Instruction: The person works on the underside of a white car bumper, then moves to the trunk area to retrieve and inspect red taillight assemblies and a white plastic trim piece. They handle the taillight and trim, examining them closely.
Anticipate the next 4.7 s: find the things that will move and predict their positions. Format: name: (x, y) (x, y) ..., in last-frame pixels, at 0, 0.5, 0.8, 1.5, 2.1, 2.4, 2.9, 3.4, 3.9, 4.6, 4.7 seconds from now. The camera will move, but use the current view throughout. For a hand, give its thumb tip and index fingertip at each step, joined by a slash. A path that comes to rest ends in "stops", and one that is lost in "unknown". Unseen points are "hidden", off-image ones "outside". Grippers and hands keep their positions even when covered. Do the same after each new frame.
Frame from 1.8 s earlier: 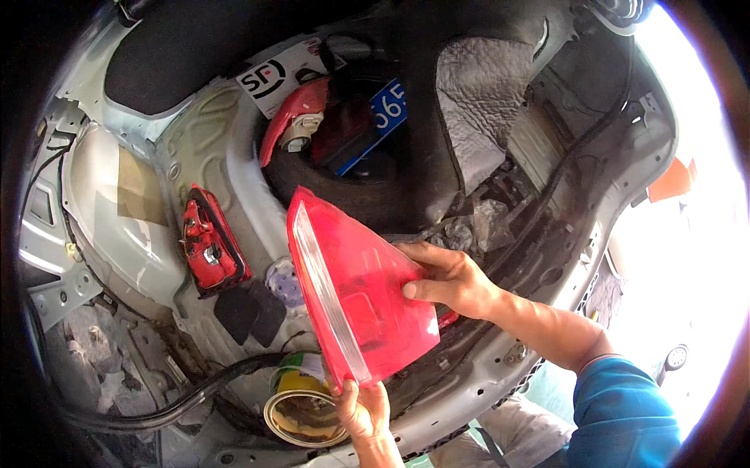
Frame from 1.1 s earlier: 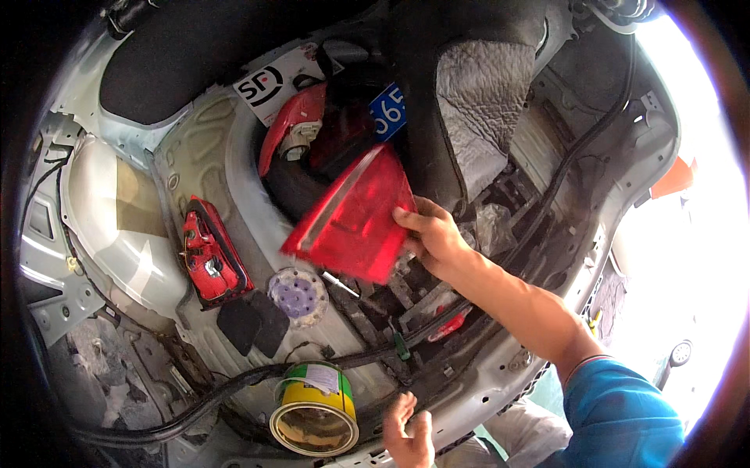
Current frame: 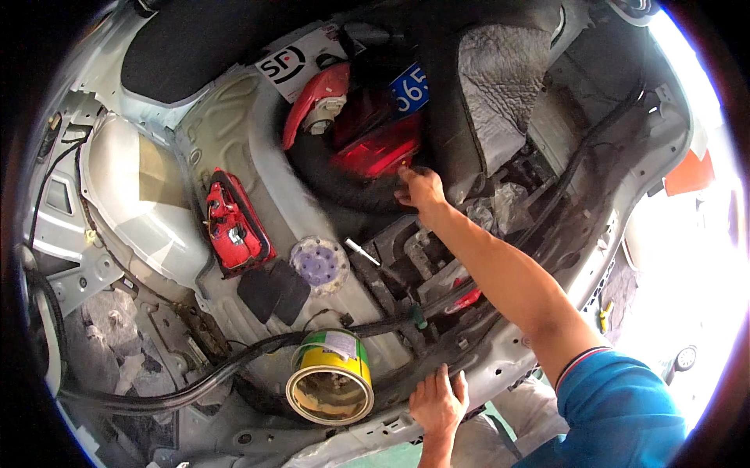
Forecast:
large curved red taillight: (316, 101) (316, 101) (316, 101) (316, 101) (322, 98) (312, 97) (307, 97) (295, 120) (313, 95) (324, 92) (320, 96)
right hand: (401, 167)/(402, 174) (295, 300)/(314, 298) (299, 296)/(309, 304) (296, 135)/(303, 137) (302, 109)/(309, 103) (320, 135)/(320, 122) (332, 168)/(325, 147) (319, 173)/(312, 156) (312, 128)/(315, 114) (304, 122)/(309, 113) (299, 129)/(305, 122)

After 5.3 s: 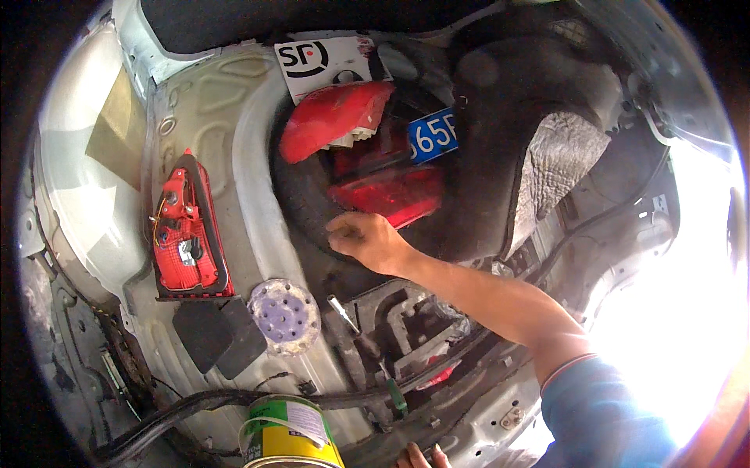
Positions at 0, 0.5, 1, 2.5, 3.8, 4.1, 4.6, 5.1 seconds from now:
left hand: (440, 445)/(415, 444) (425, 450)/(412, 441) (435, 445)/(414, 439) (430, 444)/(419, 443) unknown
right hand: (336, 242)/(332, 229) (388, 166)/(393, 151) (380, 153)/(402, 146) (445, 421)/(451, 413) (441, 422)/(451, 414) (437, 422)/(444, 415) (442, 420)/(450, 411) (437, 422)/(444, 414)

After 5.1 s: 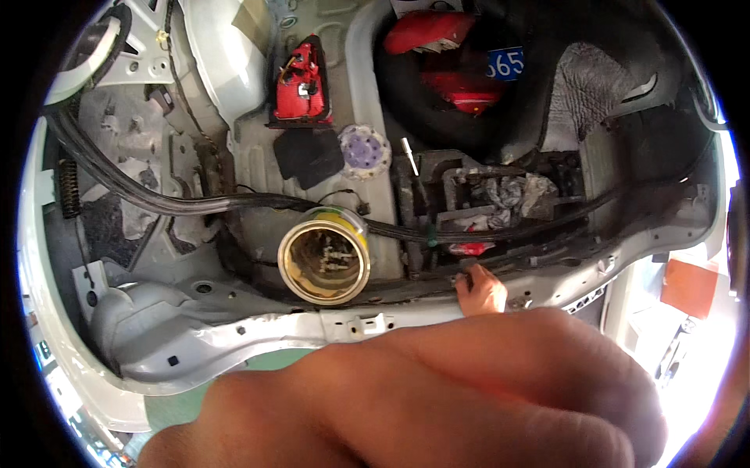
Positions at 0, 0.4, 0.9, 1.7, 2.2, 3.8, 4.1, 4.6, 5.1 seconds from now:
red taillight with black gasket and yellow wire: (301, 85) (301, 85) (301, 85) (301, 85) (323, 70) (570, 398) outside outside outside
black plastic trim strip: (300, 126) (300, 126) (300, 126) hidden hidden (458, 447) outside outside outside
left hand: (518, 462)/(504, 443) outside/(511, 445) outside/(534, 444) (589, 319)/(573, 295) (328, 90)/(275, 76) (496, 444)/(458, 354) outside outside outside
right hand: (461, 274)/(470, 272) (464, 272)/(472, 268) (468, 274)/(475, 268) (468, 278)/(475, 271) (465, 278)/(476, 277) (561, 332)/(539, 265) (619, 424)/(598, 408) outside outside

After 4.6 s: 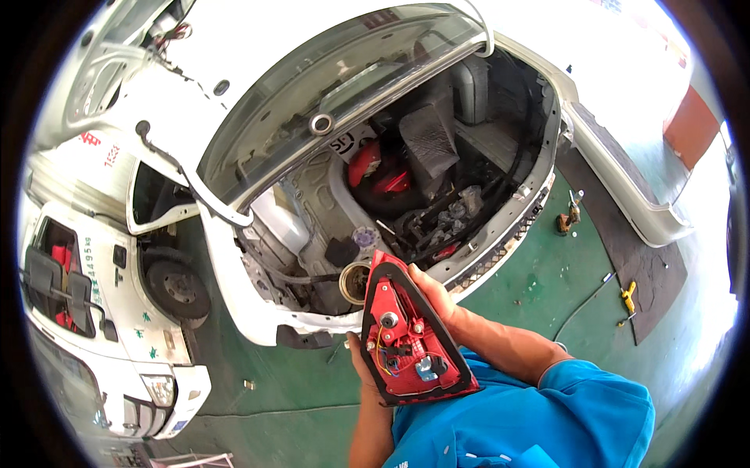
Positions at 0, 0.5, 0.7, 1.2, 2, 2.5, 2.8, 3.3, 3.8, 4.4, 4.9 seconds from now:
red taillight with black gasket and yellow wire: (408, 337) (365, 357) (356, 350) (343, 330) (350, 330) (324, 340) (333, 344) (357, 366) (361, 369) (362, 375) (362, 376)
black plastic trim strip: (431, 399) (413, 408) (404, 403) (395, 379) (403, 380) (402, 349) (405, 327) (387, 325) (390, 322) (391, 327) (396, 328)
left hand: (347, 331)/(381, 310) (324, 353)/(354, 332) (325, 348)/(351, 331) (305, 339)/(327, 318) (315, 332)/(334, 305) (298, 331)/(312, 305) (297, 337)/(308, 310) (311, 360)/(324, 332) (316, 362)/(340, 338) (315, 367)/(345, 342) (317, 372)/(352, 347)
right hand: (413, 264)/(383, 276) (390, 274)/(376, 271) (363, 287)/(361, 271) (364, 285)/(355, 278) (359, 293)/(353, 287) (408, 333)/(408, 312) (397, 354)/(389, 320) (406, 358)/(393, 314) (421, 354)/(404, 327) (420, 358)/(402, 331) (421, 355)/(407, 333)

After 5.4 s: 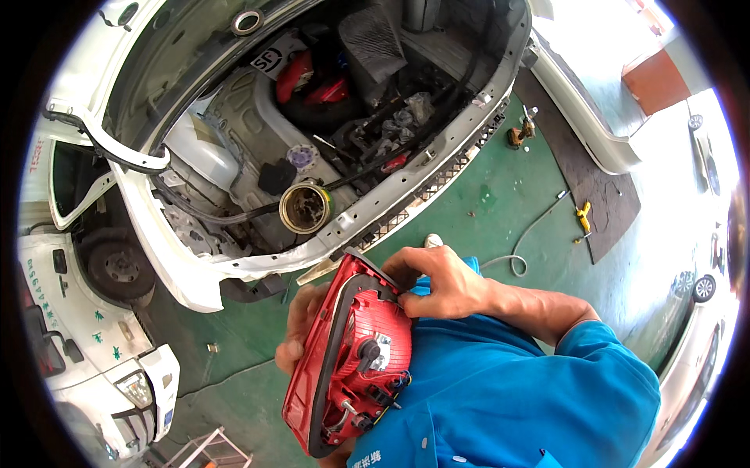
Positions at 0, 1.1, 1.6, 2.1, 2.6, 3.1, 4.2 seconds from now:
red taillight with black gasket and yellow wire: (350, 355) (350, 363) (350, 368) (352, 364) (358, 364) (333, 361) (320, 367)
black plastic trim strip: (373, 268) (381, 281) (383, 283) (386, 285) (386, 289) (328, 283) (318, 291)
left hand: (291, 347)/(314, 287) (333, 284)/(352, 248) (343, 286)/(361, 253) (328, 288)/(348, 254) (318, 289)/(340, 252) (268, 299)/(294, 265) (259, 302)/(274, 275)
right hand: (409, 299)/(386, 272) (376, 267)/(354, 239) (379, 264)/(356, 244) (366, 268)/(344, 246) (360, 267)/(343, 249) (382, 309)/(365, 284) (387, 314)/(371, 290)

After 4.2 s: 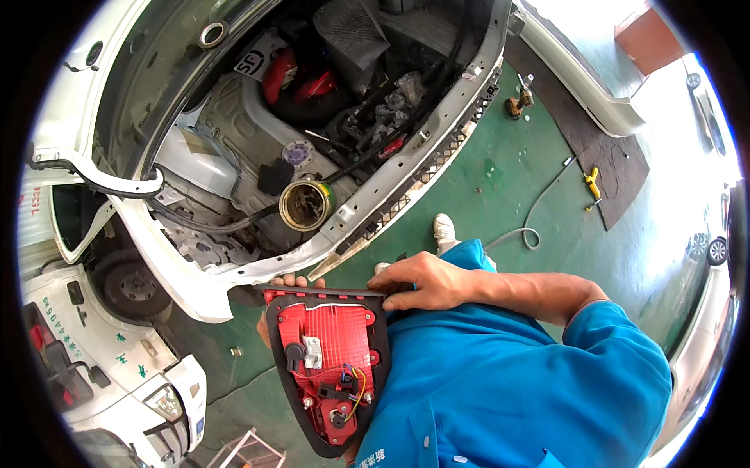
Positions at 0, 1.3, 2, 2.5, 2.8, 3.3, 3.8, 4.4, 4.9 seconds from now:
red taillight with black gasket and yellow wire: (328, 366) (333, 365) (342, 373) (338, 374) (346, 371) (341, 367) (343, 363) (339, 364) (327, 370)
black plastic trim strip: (320, 290) (326, 288) (333, 300) (328, 298) (346, 295) (345, 292) (351, 288) (356, 280) (363, 225)
left hand: (265, 307)/(276, 279) (268, 307)/(284, 280) (274, 321)/(292, 283) (268, 319)/(289, 283) (281, 306)/(310, 268) (290, 309)/(309, 267) (291, 291)/(315, 261) (281, 307)/(309, 278) (263, 323)/(273, 297)
right hand: (391, 308)/(373, 285) (392, 301)/(380, 283) (410, 316)/(389, 297) (399, 315)/(379, 291) (332, 295)/(301, 262) (318, 290)/(295, 276) (313, 282)/(301, 268) (316, 271)/(302, 254) (361, 157)/(336, 144)

